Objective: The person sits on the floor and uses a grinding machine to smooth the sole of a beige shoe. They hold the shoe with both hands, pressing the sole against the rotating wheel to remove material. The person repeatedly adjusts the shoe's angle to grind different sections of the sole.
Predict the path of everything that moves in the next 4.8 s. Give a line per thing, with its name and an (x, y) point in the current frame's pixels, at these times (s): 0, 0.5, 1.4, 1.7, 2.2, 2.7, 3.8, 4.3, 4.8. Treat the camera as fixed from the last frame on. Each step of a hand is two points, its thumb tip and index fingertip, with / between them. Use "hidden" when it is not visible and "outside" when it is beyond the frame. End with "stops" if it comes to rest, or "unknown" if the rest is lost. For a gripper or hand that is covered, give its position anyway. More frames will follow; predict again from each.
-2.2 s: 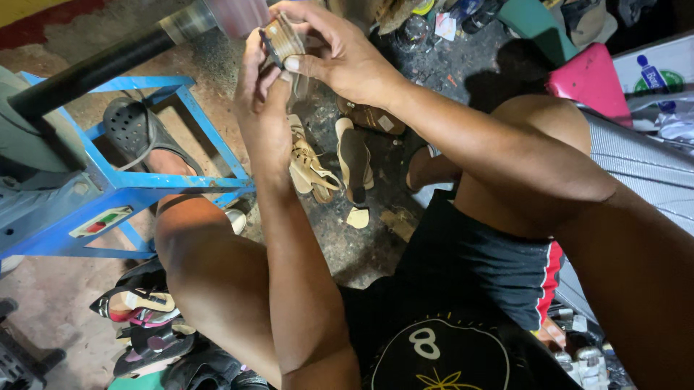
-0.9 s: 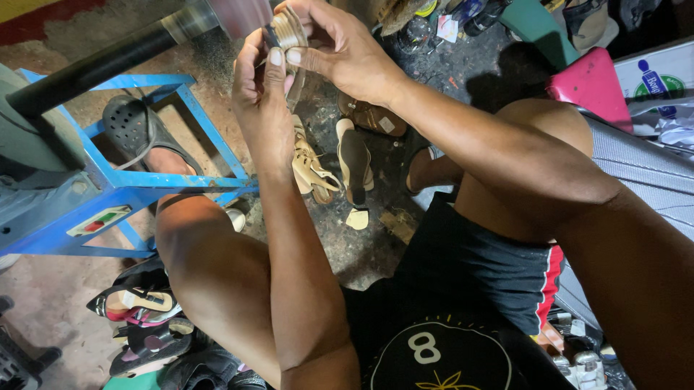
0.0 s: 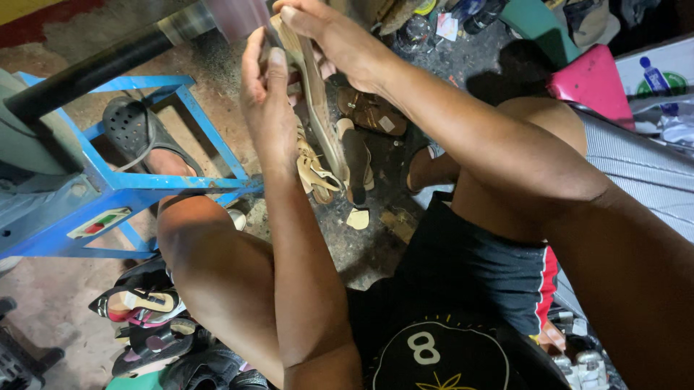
left hand: (276, 57)/(262, 34) (270, 50)/(272, 32) (267, 54)/(269, 35) (271, 57)/(268, 38) (277, 63)/(269, 38) (274, 63)/(278, 46) (270, 49)/(273, 40) (268, 51)/(269, 36) (271, 59)/(267, 37)
right hand: (296, 14)/(285, 30) outside/(283, 32) (285, 1)/(279, 42) (285, 4)/(286, 36) (291, 8)/(291, 35) (294, 23)/(287, 36) outside/(286, 24) outside/(285, 28) (292, 6)/(294, 36)

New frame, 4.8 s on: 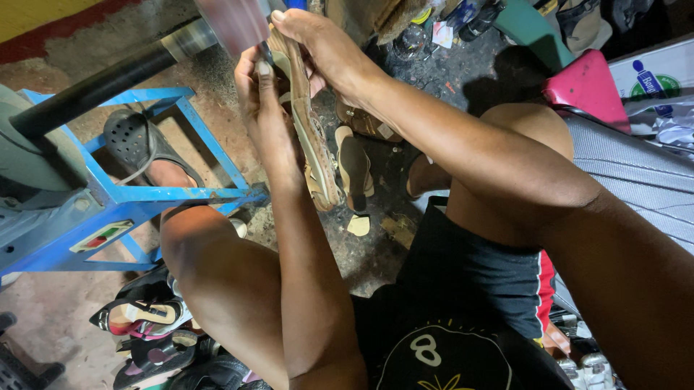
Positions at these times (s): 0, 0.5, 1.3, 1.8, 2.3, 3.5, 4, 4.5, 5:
beige low-heeled sandal: (303, 112) (306, 114) (303, 98) (298, 97) (298, 99) (290, 78) (287, 76) (284, 66) (279, 63)
left hand: (262, 67)/(258, 45) (270, 72)/(263, 51) (275, 73)/(267, 49) (268, 63)/(263, 47) (268, 71)/(263, 48) (270, 70)/(257, 49) (267, 73)/(254, 50) (270, 78)/(256, 50) (275, 72)/(260, 51)
right hand: (281, 14)/(284, 43) (286, 27)/(278, 45) (285, 62)/(277, 55) (277, 46)/(277, 53) (281, 59)/(277, 58) (278, 64)/(268, 38) (276, 68)/(263, 38) (279, 76)/(265, 36) (284, 90)/(266, 34)

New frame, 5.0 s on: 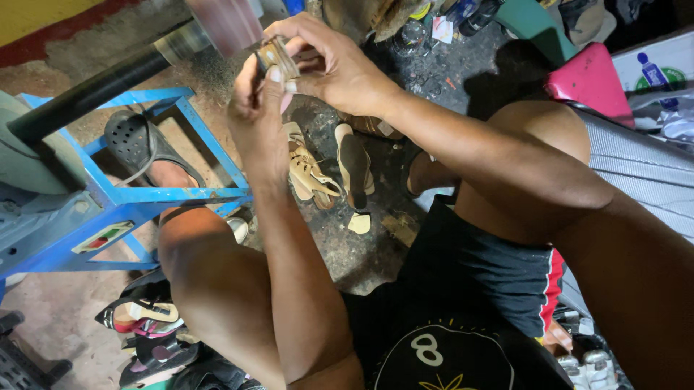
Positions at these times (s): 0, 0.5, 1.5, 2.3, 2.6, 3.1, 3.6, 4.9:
beige low-heeled sandal: (280, 63) (282, 50) (284, 48) (283, 48) (284, 49) (283, 49) (284, 52) (290, 46)
left hand: (276, 72)/(261, 51) (285, 65)/(261, 38) (278, 57)/(260, 45) (283, 59)/(263, 44) (278, 57)/(265, 44) (279, 59)/(261, 47) (283, 64)/(253, 44) (289, 67)/(278, 41)
right hand: (285, 90)/(268, 34) (295, 36)/(285, 27) (289, 18)/(263, 27) (292, 26)/(264, 22) (290, 22)/(264, 29) (291, 22)/(263, 28) (292, 32)/(264, 21) (293, 24)/(290, 42)

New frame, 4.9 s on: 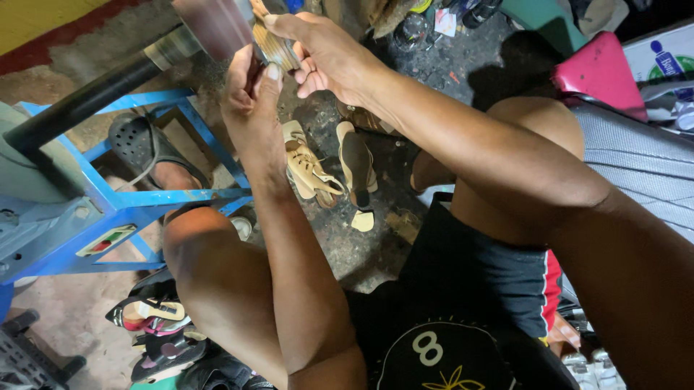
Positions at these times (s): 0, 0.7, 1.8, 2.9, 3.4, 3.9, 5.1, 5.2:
left hand: (273, 66)/(261, 40) (263, 56)/(260, 43) (259, 57)/(256, 41) (267, 65)/(257, 44) (260, 57)/(256, 44) (268, 65)/(261, 45) (260, 55)/(259, 40) (259, 53)/(259, 41)
right hand: (275, 21)/(275, 39) (270, 11)/(256, 24) (268, 12)/(257, 26) (279, 19)/(263, 21) (271, 11)/(259, 26) (276, 22)/(259, 20) stops

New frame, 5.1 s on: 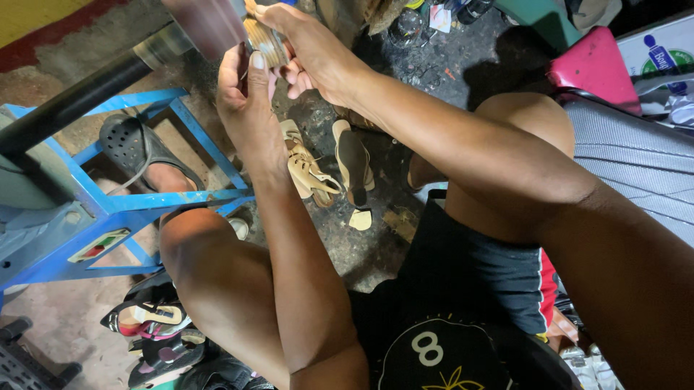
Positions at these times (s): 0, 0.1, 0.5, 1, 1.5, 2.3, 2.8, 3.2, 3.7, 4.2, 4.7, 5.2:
beige low-heeled sandal: (266, 40) (265, 40) (265, 40) (266, 44) (268, 44) (270, 47) (279, 59) (273, 58) (264, 40) (265, 39) (266, 43) (270, 46)
left hand: (256, 57)/(254, 42) (255, 55)/(255, 43) (254, 55)/(254, 44) (260, 61)/(256, 47) (264, 65)/(258, 45) (269, 76)/(249, 46) (260, 72)/(262, 66) (233, 72)/(254, 54) (247, 61)/(247, 36) (249, 60)/(254, 40) (251, 68)/(254, 46) (257, 71)/(250, 43)
right hand: (268, 12)/(258, 27) (267, 10)/(255, 23) (265, 9)/(254, 23) (270, 16)/(256, 28) (271, 21)/(252, 20) (278, 30)/(257, 18) (290, 56)/(273, 33) (282, 44)/(267, 25) (269, 12)/(253, 15) (269, 12)/(253, 20) (270, 21)/(254, 25) (275, 24)/(253, 21)

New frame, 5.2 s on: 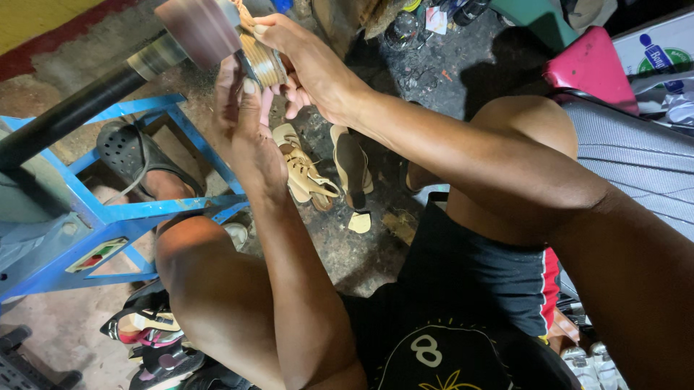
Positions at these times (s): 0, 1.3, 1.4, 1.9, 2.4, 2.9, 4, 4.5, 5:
beige low-heeled sandal: (260, 55) (255, 46) (256, 46) (257, 53) (262, 57) (275, 64) (343, 118) (325, 128) (289, 116)
left hand: (247, 81)/(240, 53) (239, 69)/(239, 48) (240, 70)/(240, 48) (246, 78)/(247, 53) (253, 83)/(242, 52) (259, 94)/(262, 80) (322, 94)/(307, 67) (272, 80)/(277, 61) (232, 66)/(240, 49)
right hand: (265, 33)/(243, 30) (258, 15)/(250, 35) (260, 16)/(251, 38) (264, 29)/(249, 43) (269, 36)/(245, 37) (291, 71)/(279, 55) (349, 60)/(330, 84) (298, 49)/(307, 83) (256, 26)/(277, 71)

